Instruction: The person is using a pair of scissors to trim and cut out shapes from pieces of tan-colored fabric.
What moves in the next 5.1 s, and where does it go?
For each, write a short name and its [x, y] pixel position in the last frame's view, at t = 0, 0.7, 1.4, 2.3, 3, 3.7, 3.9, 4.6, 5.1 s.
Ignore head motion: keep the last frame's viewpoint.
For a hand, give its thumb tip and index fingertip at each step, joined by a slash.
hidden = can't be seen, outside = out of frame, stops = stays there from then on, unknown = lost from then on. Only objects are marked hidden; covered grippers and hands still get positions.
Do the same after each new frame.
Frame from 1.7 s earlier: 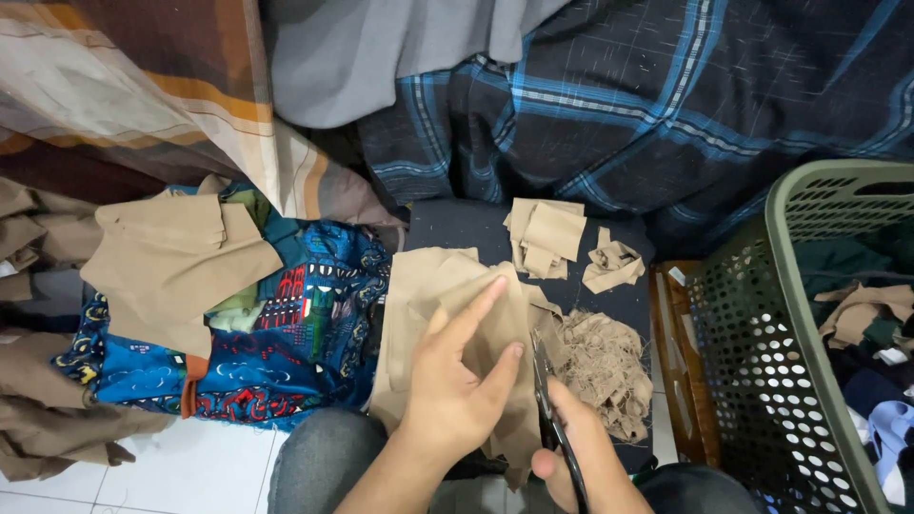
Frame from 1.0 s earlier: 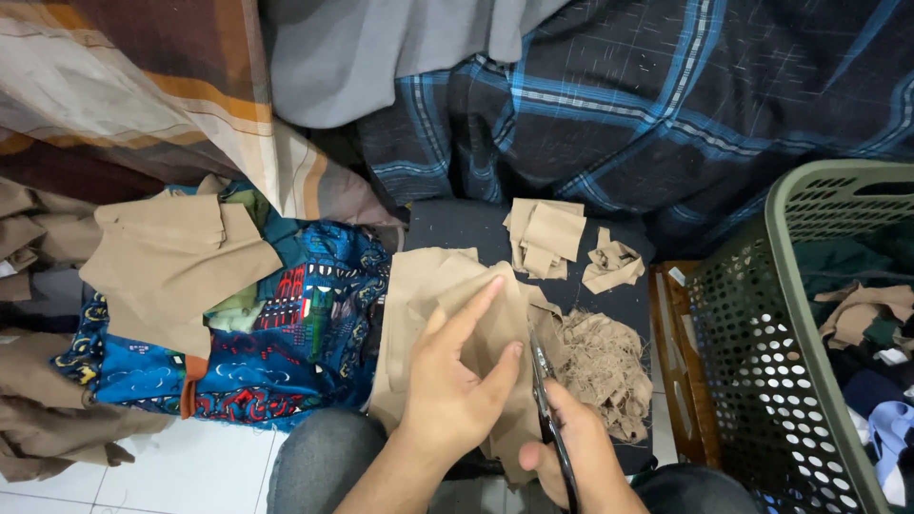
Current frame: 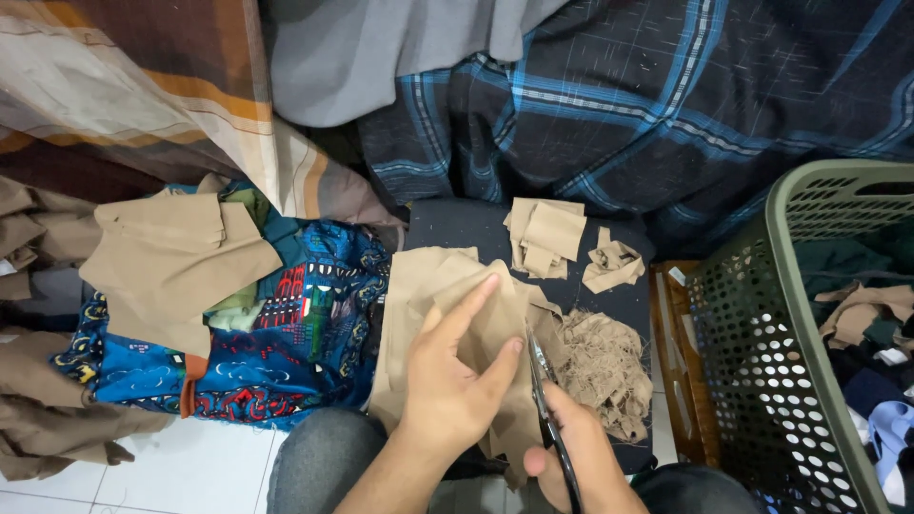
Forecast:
black-handled scissors: [546, 408] [546, 403] [557, 403] [563, 400] [561, 400] [560, 400] [561, 400] [595, 385] [577, 410]
tan fabric piece: [494, 348] [494, 348] [510, 351] [519, 353] [519, 353] [519, 353] [520, 353] [517, 351] [494, 347]
left hand: [512, 340]/[495, 277] [514, 342]/[495, 279] [532, 360]/[521, 291] [541, 371]/[535, 298] [539, 370]/[534, 297] [541, 370]/[536, 297] [542, 370]/[535, 297] [540, 360]/[527, 295] [507, 334]/[471, 270]
right hand: [530, 410]/[525, 412] [517, 442]/[516, 398] [546, 446]/[522, 378] [556, 438]/[537, 416] [529, 412]/[541, 412] [531, 424]/[535, 406] [526, 426]/[537, 406] [540, 396]/[551, 366] [534, 431]/[535, 400]

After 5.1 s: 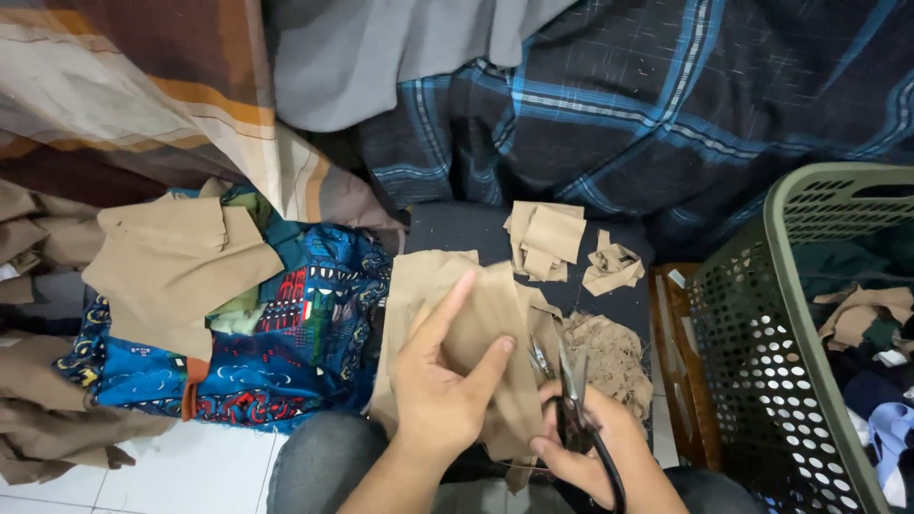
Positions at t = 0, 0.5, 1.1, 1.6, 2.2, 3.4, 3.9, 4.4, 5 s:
black-handled scissors: [577, 413] [557, 417] [555, 416] [570, 416] [562, 413] [557, 408] stops
tan fabric piece: [493, 350] [494, 341] [497, 342] [478, 325] [487, 331] [507, 337] stops
left hand: [506, 337]/[470, 274] [517, 351]/[469, 262] [522, 352]/[475, 270] [499, 338]/[442, 254] [512, 344]/[468, 266] [534, 361]/[490, 275] stops
right hand: [534, 434]/[535, 403] [566, 455]/[556, 377] [559, 458]/[553, 385] [596, 468]/[532, 433] [565, 467]/[529, 414] [539, 454]/[545, 425] [531, 449]/[547, 419] [527, 432]/[547, 418] [525, 433]/[538, 408]

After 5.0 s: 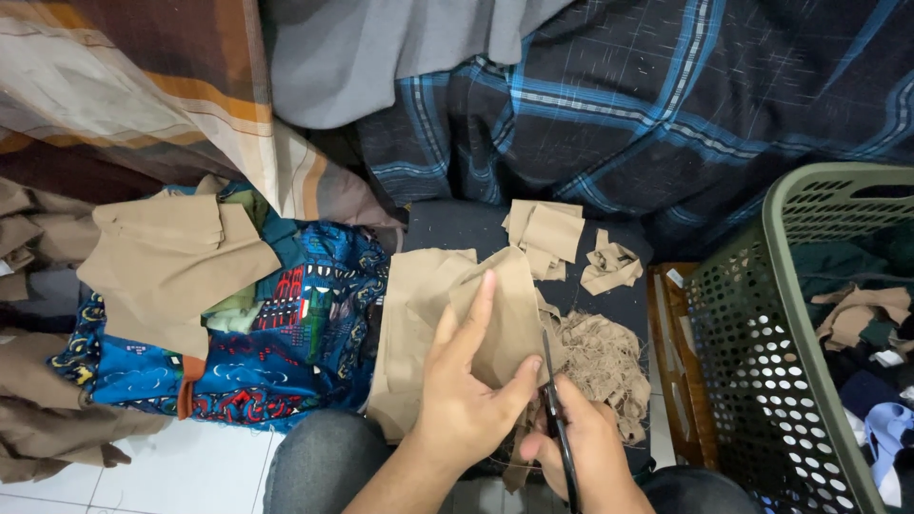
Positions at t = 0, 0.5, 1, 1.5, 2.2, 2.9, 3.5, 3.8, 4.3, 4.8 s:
black-handled scissors: [554, 404] [557, 399] [612, 390] [583, 407] [548, 411] stops
left hand: [532, 360]/[487, 274] [529, 359]/[487, 275] [537, 358]/[503, 284] [525, 355]/[505, 289] [518, 352]/[505, 292] stops
right hand: [524, 433]/[536, 408] [530, 435]/[530, 394] [555, 390]/[572, 355] [534, 406]/[545, 374] [533, 443]/[508, 360] [529, 444]/[514, 370] [520, 443]/[513, 376] [521, 436]/[511, 381] [521, 427]/[511, 384] [511, 429]/[512, 383]

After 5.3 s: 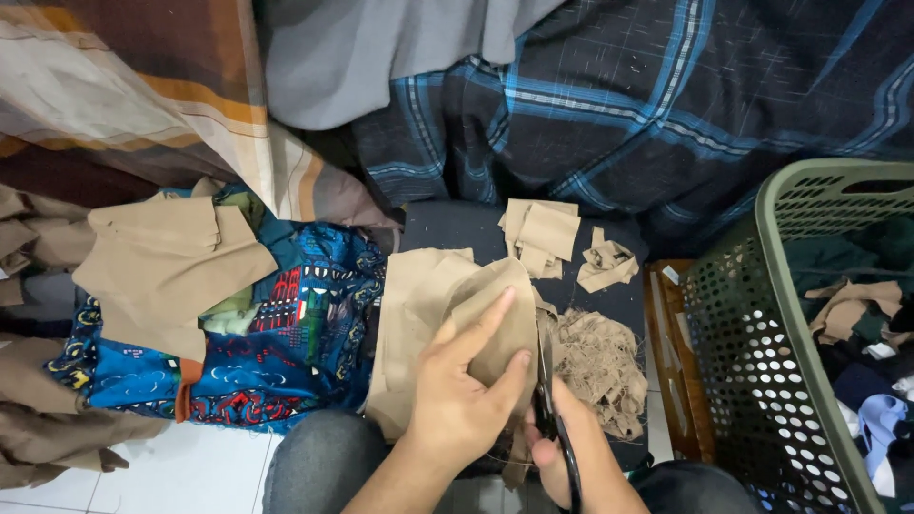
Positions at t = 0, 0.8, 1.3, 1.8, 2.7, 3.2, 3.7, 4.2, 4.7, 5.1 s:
black-handled scissors: [547, 404] [546, 401] [545, 401] [551, 399] [572, 406] [552, 409] stops
tan fabric piece: [500, 344] [503, 344] [502, 343] [502, 343] [499, 363] [499, 361] stops
left hand: [520, 354]/[512, 292] [525, 358]/[515, 296] [524, 355]/[514, 293] [522, 353]/[509, 291] [512, 339]/[510, 311] [520, 349]/[504, 294] [523, 353]/[517, 302] stops
right hand: [539, 435]/[512, 410] [534, 437]/[525, 421] [526, 425]/[516, 406] [536, 435]/[534, 420] [527, 410]/[534, 374] [542, 441]/[509, 367] [539, 445]/[519, 365] [544, 444]/[523, 388] [541, 442]/[523, 379] [535, 440]/[524, 390]

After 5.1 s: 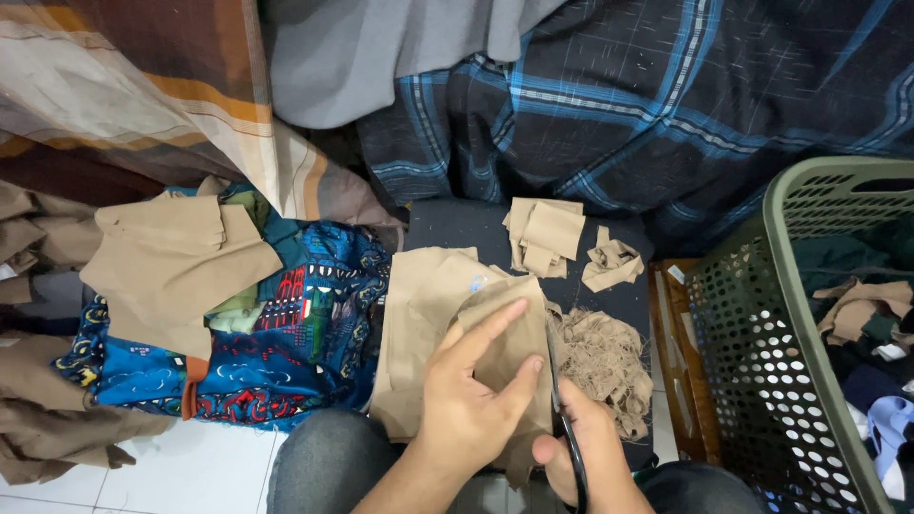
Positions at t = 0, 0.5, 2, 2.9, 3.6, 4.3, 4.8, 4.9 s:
right hand: [539, 440]/[528, 389] [525, 441]/[526, 385] [541, 449]/[520, 355] [535, 444]/[517, 380] [536, 445]/[525, 384] [532, 440]/[524, 386] [524, 444]/[535, 406] [541, 436]/[532, 364]

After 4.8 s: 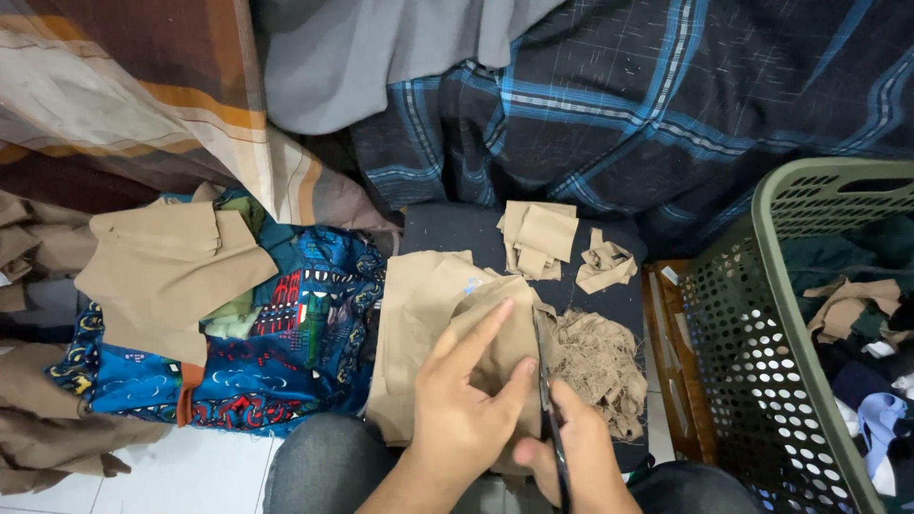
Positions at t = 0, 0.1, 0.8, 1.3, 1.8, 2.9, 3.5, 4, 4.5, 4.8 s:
black-handled scissors: [548, 404] [563, 393] [555, 403] [547, 406] [561, 416] [556, 411] [548, 403] stops
tan fabric piece: [503, 361] [502, 361] [493, 364] [491, 358] [485, 357] [487, 357] [496, 353] stops
left hand: [524, 359]/[508, 302] [523, 356]/[502, 301] [498, 336]/[480, 290] [507, 340]/[473, 281] [497, 336]/[466, 273] [505, 339]/[474, 279] [519, 354]/[491, 290] stops
right hand: [519, 445]/[531, 408] [535, 436]/[527, 366] [512, 423]/[517, 386] [530, 438]/[499, 365] [563, 457]/[529, 427] [549, 459]/[546, 442] [545, 452]/[539, 431] [545, 450]/[534, 424] [534, 443]/[534, 421] [534, 443]/[536, 420]

